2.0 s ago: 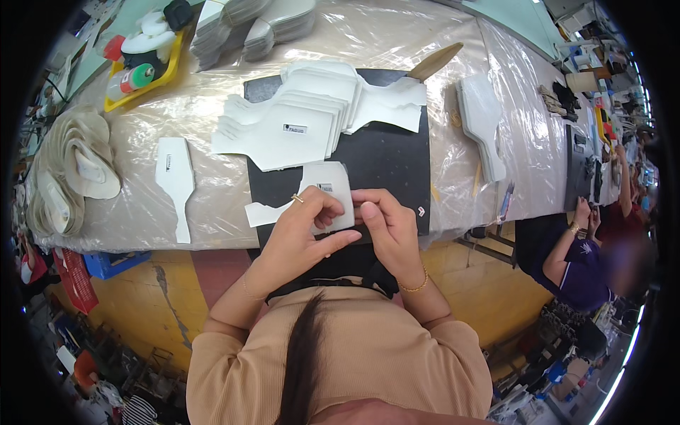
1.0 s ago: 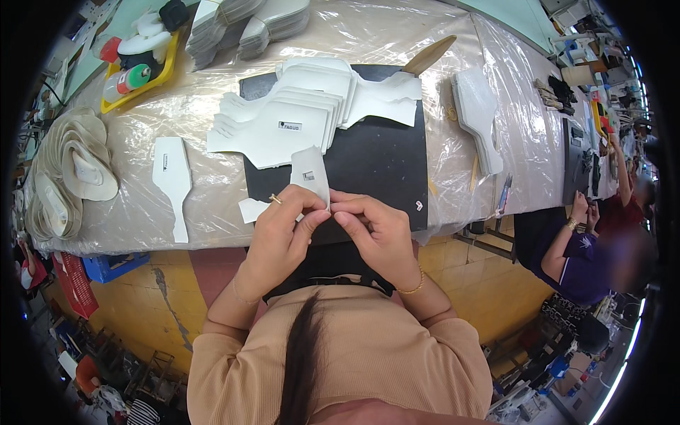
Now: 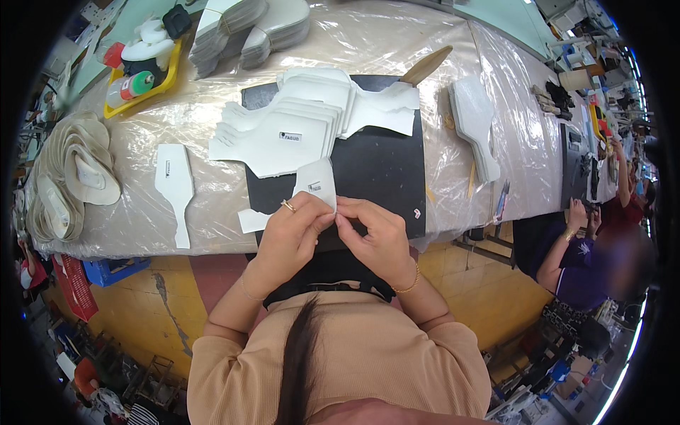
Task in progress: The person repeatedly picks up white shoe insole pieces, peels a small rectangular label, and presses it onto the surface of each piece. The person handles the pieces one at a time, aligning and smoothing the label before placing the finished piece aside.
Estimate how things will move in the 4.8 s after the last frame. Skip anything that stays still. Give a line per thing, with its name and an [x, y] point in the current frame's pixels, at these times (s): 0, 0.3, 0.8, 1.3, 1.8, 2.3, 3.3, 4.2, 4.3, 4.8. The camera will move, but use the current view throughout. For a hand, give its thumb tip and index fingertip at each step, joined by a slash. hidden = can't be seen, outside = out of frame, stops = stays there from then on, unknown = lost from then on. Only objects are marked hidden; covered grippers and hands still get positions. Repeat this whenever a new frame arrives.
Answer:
white shoe piece with logo label: [312, 190] [310, 185] [313, 184] [316, 191] [314, 195] [313, 200] [303, 197] [309, 195] [310, 195] [316, 208]
left hand: [329, 216]/[327, 212] [350, 227]/[323, 219] [337, 217]/[322, 213] [347, 226]/[338, 218] [331, 228]/[323, 225] [320, 223]/[308, 226] [323, 210]/[323, 210] [326, 205]/[323, 212] [327, 206]/[323, 213] [302, 208]/[311, 206]
right hand: [338, 218]/[339, 207] [339, 216]/[342, 207] [350, 202]/[351, 199] [343, 223]/[349, 213] [339, 221]/[354, 222] [333, 213]/[351, 221] [328, 210]/[332, 203] [335, 204]/[338, 197] [333, 201]/[342, 199] [339, 196]/[347, 196]

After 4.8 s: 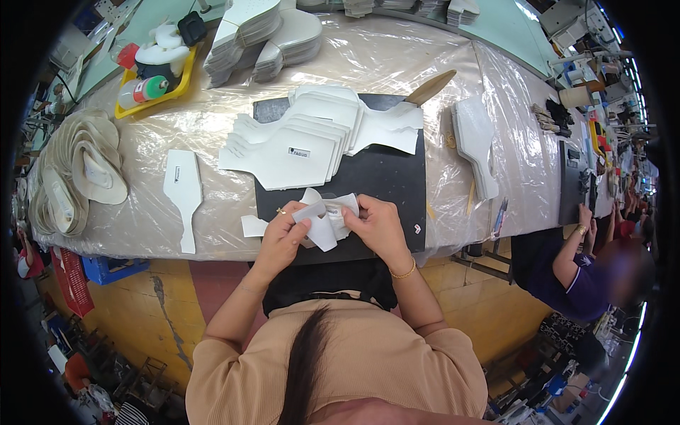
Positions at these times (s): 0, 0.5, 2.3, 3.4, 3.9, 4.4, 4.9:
left hand: [308, 220]/[316, 218] [292, 223]/[302, 222] [328, 247]/[330, 225] [338, 255]/[337, 219] stops
right hand: [343, 210]/[351, 210] [344, 206]/[349, 205] [355, 212]/[361, 200] [357, 211]/[360, 199] [361, 209]/[365, 198] [362, 206]/[368, 190] [341, 220]/[344, 185]

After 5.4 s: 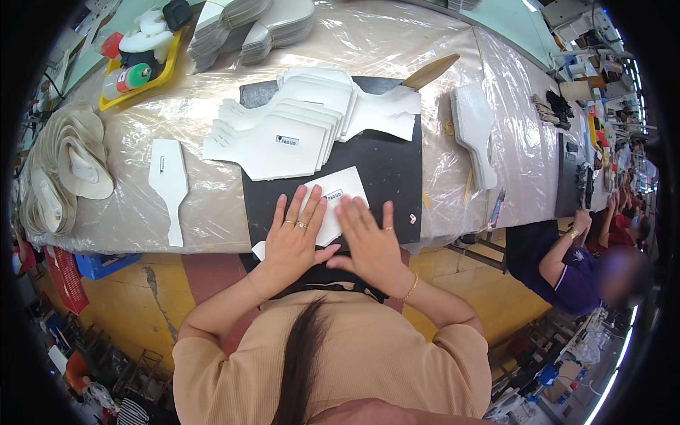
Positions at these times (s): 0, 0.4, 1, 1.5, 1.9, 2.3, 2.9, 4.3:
white shoe piece with logo label: [323, 207] [323, 207] [217, 180] [169, 182] stops
white shoe piece with logo label: [271, 148] [271, 148] [271, 148] [275, 149] [290, 183] [313, 202] [317, 197] [322, 201]
left hand: [332, 246]/[330, 203] [330, 251]/[330, 207] [210, 231]/[214, 199] [292, 184]/[278, 134] [310, 212]/[286, 150] [332, 235]/[307, 175] [335, 231]/[334, 197] [330, 226]/[328, 219]
right hand: [326, 264]/[338, 209] [345, 235]/[355, 187] [352, 185]/[356, 161] [338, 198]/[339, 180] [340, 199]/[341, 181] [355, 198]/[345, 190] [350, 209]/[345, 193] [340, 222]/[343, 213]

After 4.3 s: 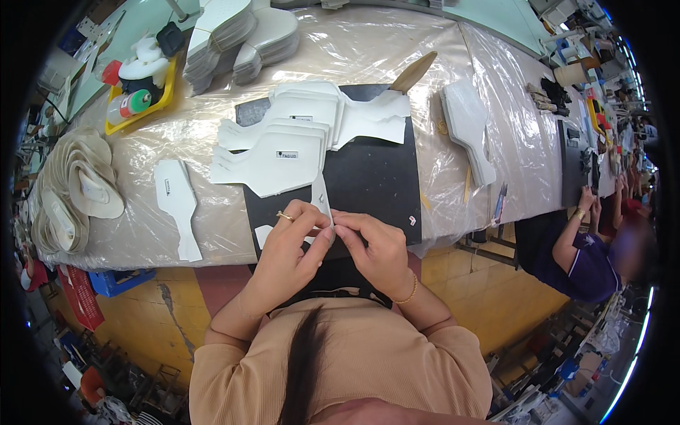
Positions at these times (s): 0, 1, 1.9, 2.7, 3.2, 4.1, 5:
left hand: [328, 232]/[326, 226] [337, 230]/[335, 226] [344, 257]/[317, 244] [322, 219]/[306, 231] [335, 228]/[331, 215] [338, 233]/[319, 225] [327, 220]/[332, 216]
right hand: [338, 228]/[340, 219] [350, 224]/[356, 220] [327, 237]/[336, 238] [340, 222]/[351, 228] [350, 217]/[351, 210] [337, 220]/[335, 213] [340, 209]/[339, 204]

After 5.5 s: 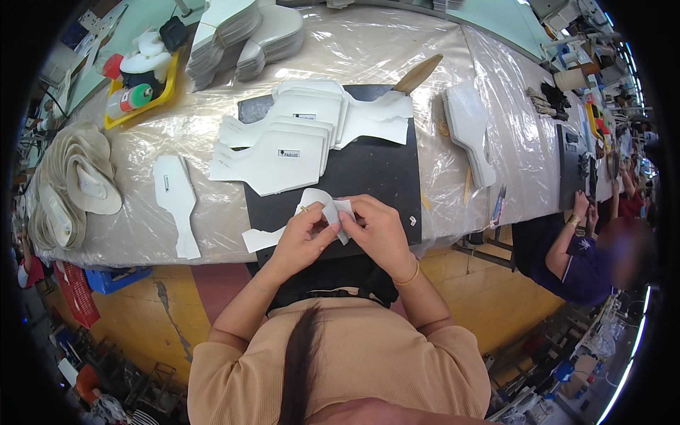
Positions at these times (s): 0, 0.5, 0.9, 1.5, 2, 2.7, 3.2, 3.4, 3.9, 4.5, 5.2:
left hand: [336, 226]/[334, 221] [316, 218]/[325, 205] [312, 217]/[321, 200] [282, 213]/[306, 194] [307, 234]/[309, 234] [322, 249]/[320, 212] [327, 246]/[331, 212] [330, 245]/[337, 212] [331, 245]/[338, 212] [329, 242]/[337, 212] [330, 246]/[331, 211]
right hand: [340, 214]/[343, 208] [349, 202]/[353, 200] [338, 210]/[346, 210] [344, 199]/[356, 189] [346, 200]/[347, 195] [347, 204]/[353, 199] [347, 204]/[352, 199] [349, 204]/[353, 198] [353, 198]/[359, 187] [331, 233]/[339, 187] [334, 258]/[350, 201]

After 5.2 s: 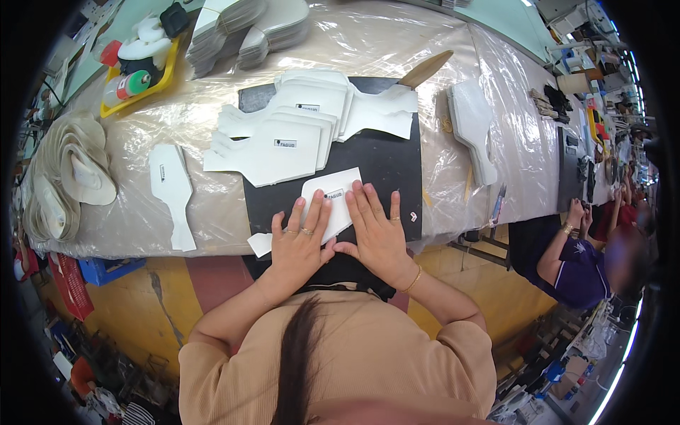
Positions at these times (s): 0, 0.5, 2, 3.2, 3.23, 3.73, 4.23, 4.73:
white shoe piece with logo label: [324, 207] [323, 214] [171, 186] stops
white shoe piece with logo label: [269, 153] [269, 153] [298, 199] [320, 209] [320, 203] [315, 211] stops
left hand: [328, 239]/[330, 204] [325, 255]/[327, 216] [320, 235]/[286, 171] [334, 233]/[328, 209] [332, 231]/[326, 210] [314, 218]/[311, 215] [315, 222]/[313, 217] [318, 226]/[317, 222]
right hand: [332, 252]/[350, 195] [356, 236]/[367, 186] [337, 211]/[335, 199] [348, 211]/[341, 198] [346, 214]/[340, 197] [327, 225]/[327, 207] [327, 226]/[326, 214] [332, 224]/[331, 216]

